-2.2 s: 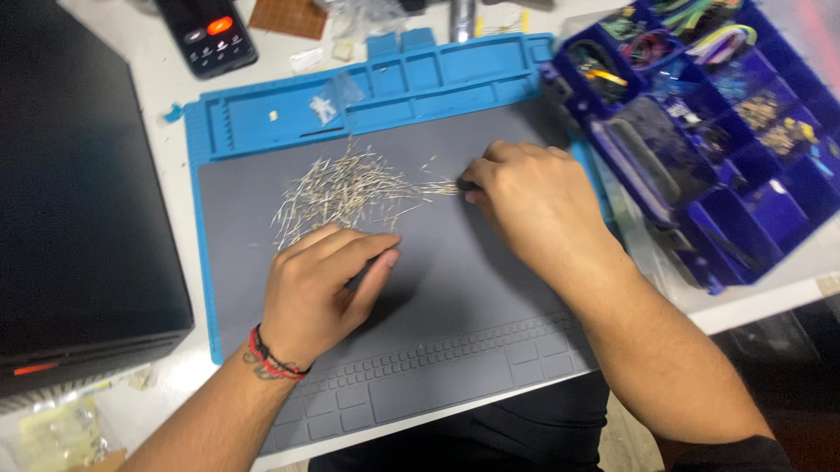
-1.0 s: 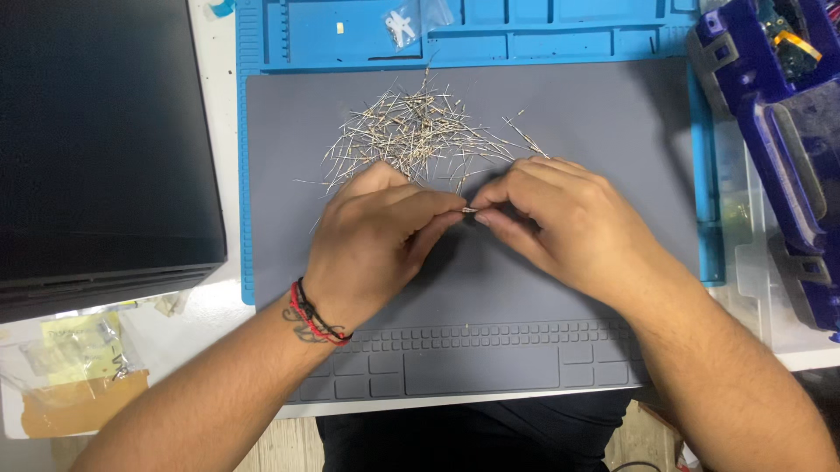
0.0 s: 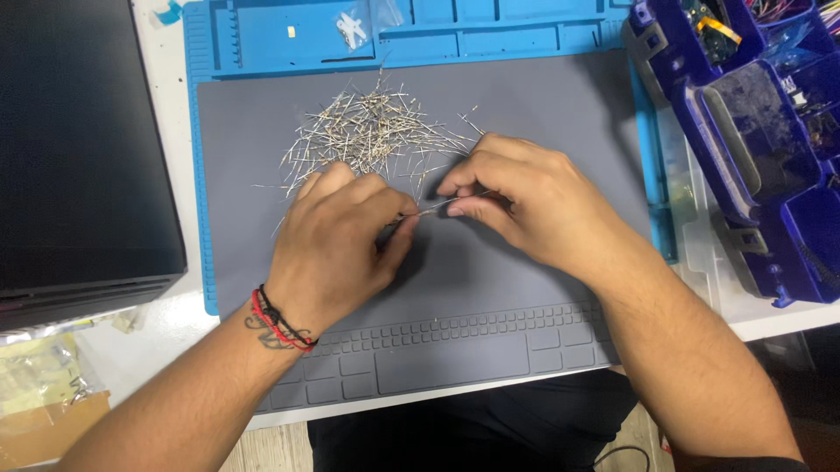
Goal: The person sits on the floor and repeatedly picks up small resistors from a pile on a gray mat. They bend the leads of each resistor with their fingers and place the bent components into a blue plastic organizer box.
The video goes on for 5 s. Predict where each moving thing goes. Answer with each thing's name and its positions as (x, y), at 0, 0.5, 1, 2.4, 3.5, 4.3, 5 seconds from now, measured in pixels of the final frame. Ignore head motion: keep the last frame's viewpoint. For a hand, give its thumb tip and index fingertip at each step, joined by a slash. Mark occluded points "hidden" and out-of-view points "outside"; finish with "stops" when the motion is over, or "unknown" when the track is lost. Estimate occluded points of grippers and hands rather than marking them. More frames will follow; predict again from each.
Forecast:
left hand: (415, 216)/(405, 220) (420, 209)/(417, 211) (419, 198)/(424, 203) (440, 257)/(426, 246) (421, 221)/(397, 234) (416, 217)/(400, 228) (423, 218)/(412, 220)
right hand: (449, 208)/(449, 196) (438, 211)/(437, 189) (443, 208)/(442, 185) (455, 210)/(441, 194) (446, 229)/(438, 212) (443, 209)/(453, 210) (446, 199)/(451, 205)

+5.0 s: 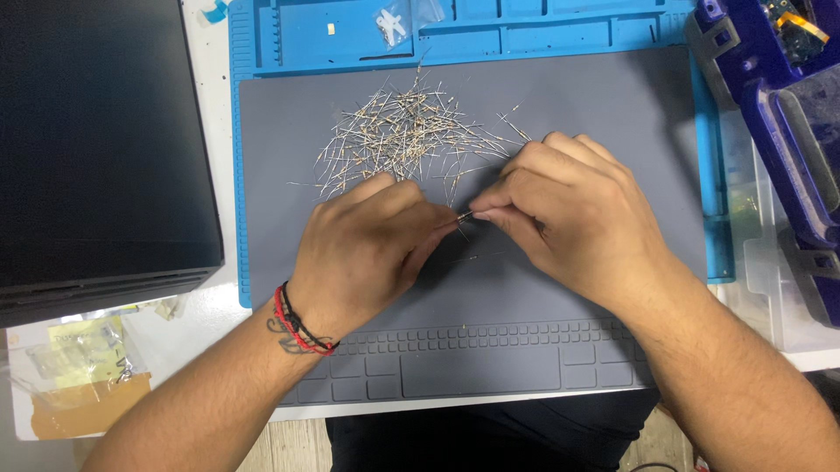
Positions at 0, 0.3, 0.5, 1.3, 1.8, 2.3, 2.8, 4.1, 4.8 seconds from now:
left hand: (454, 222)/(443, 224) (446, 212)/(433, 227) (436, 204)/(413, 220) (463, 249)/(436, 250) (447, 213)/(438, 221) (444, 208)/(446, 210) (445, 219)/(442, 218) (450, 213)/(456, 216) (457, 215)/(452, 209)
right hand: (479, 204)/(483, 210) (482, 195)/(489, 203) (515, 167)/(520, 168) (491, 198)/(490, 200) (471, 222)/(460, 190) (471, 207)/(475, 202) (482, 203)/(484, 197) (479, 213)/(483, 214) (475, 217)/(482, 214)

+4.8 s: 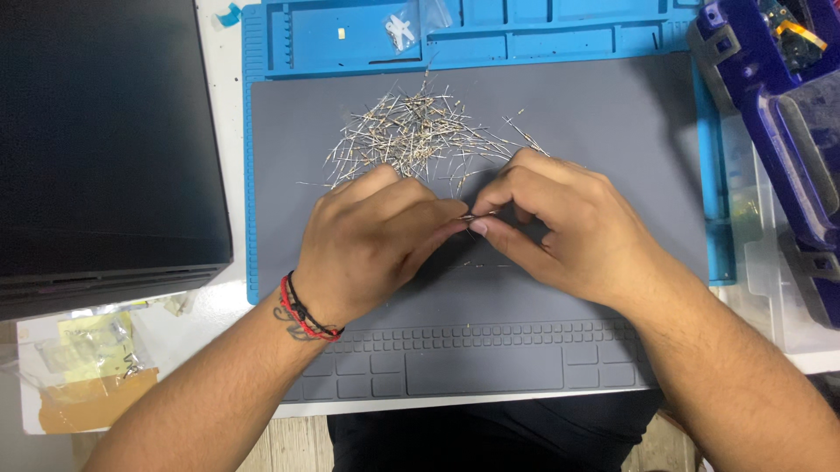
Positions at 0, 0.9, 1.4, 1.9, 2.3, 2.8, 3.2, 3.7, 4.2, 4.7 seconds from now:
left hand: (463, 216)/(458, 210) (451, 208)/(451, 210) (457, 211)/(456, 215) (444, 202)/(461, 216) (441, 209)/(461, 222) (449, 213)/(464, 222) (430, 202)/(461, 216) (422, 202)/(458, 218) (422, 198)/(455, 217) (436, 218)/(432, 228)
right hand: (480, 218)/(487, 216) (482, 212)/(487, 206) (481, 215)/(483, 214) (476, 222)/(483, 216) (480, 223)/(476, 223) (473, 215)/(489, 218) (471, 218)/(486, 216) (471, 222)/(492, 218) (472, 223)/(499, 217) (492, 193)/(513, 182)

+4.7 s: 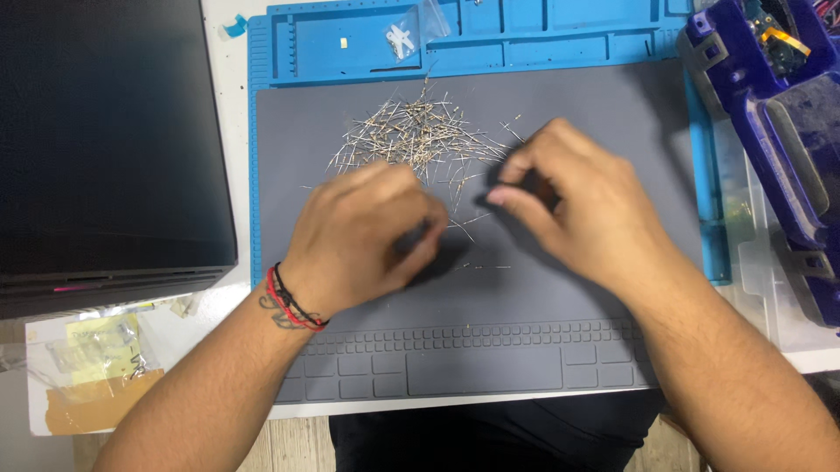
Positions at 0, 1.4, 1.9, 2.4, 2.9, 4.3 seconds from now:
left hand: (436, 220)/(432, 230) (459, 221)/(440, 223) (449, 210)/(443, 217) (439, 207)/(457, 215) (439, 207)/(452, 214) (476, 286)/(445, 263)
right hand: (491, 196)/(511, 185) (488, 220)/(494, 220) (479, 220)/(484, 210) (478, 218)/(487, 218) (473, 231)/(488, 224) (471, 224)/(482, 216)

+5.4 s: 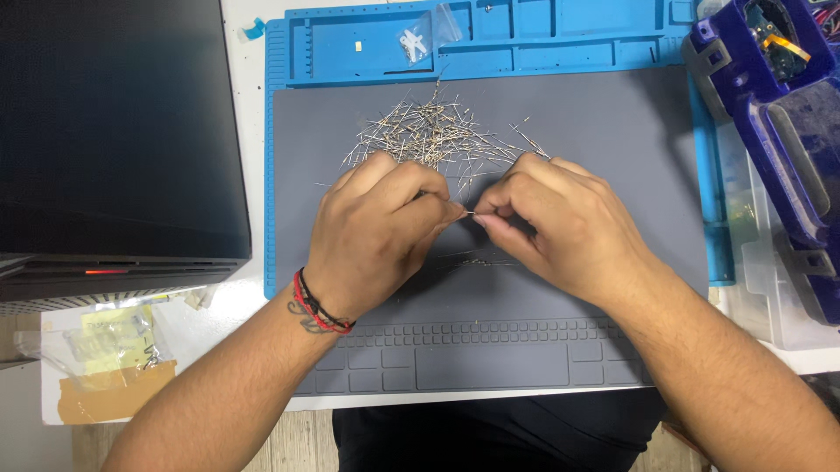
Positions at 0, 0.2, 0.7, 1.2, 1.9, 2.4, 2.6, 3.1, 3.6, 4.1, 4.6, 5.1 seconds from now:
small bunch of resistors: (471, 212) (473, 210) (475, 215) (477, 225) (477, 229) (477, 227) (478, 222) (478, 249) (467, 254) (467, 235) (471, 201) (479, 188)
left hand: (453, 196)/(436, 216) (461, 200)/(429, 215) (454, 202)/(462, 215) (465, 214)/(461, 222) (470, 223)/(439, 229) (466, 229)/(452, 230) (410, 207)/(439, 176) (334, 143)/(359, 132) (380, 154)/(402, 165) (402, 203)/(437, 185) (469, 211)/(471, 200) (458, 199)/(458, 197)
right hand: (483, 214)/(493, 214) (483, 212)/(500, 208) (480, 218)/(502, 210) (483, 224)/(500, 220) (483, 230)/(495, 224) (491, 229)/(503, 223) (491, 234)/(500, 226) (490, 270)/(480, 238) (474, 251)/(480, 250) (474, 238)/(474, 235) (483, 203)/(480, 206) (492, 182)/(487, 188)

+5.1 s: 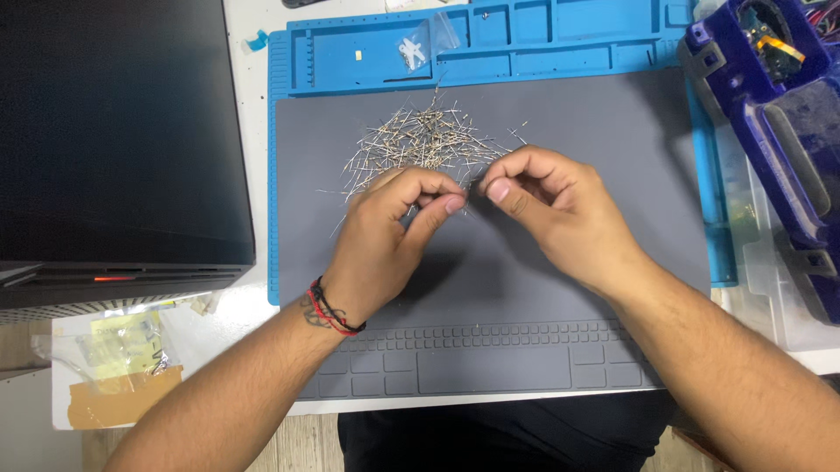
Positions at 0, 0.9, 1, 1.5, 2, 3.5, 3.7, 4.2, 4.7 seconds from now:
small bunch of resistors: (478, 190) outside outside hidden hidden hidden hidden hidden hidden
left hand: (457, 202)/(457, 200) (466, 220)/(470, 211) (465, 220)/(469, 209) (464, 220)/(466, 209) (469, 222)/(470, 218) (470, 229)/(470, 229) (468, 230)/(469, 229) (469, 235)/(470, 232) (467, 228)/(473, 213)
right hand: (491, 184)/(487, 190) outside outside (790, 264)/outside (469, 231)/(479, 215) unknown

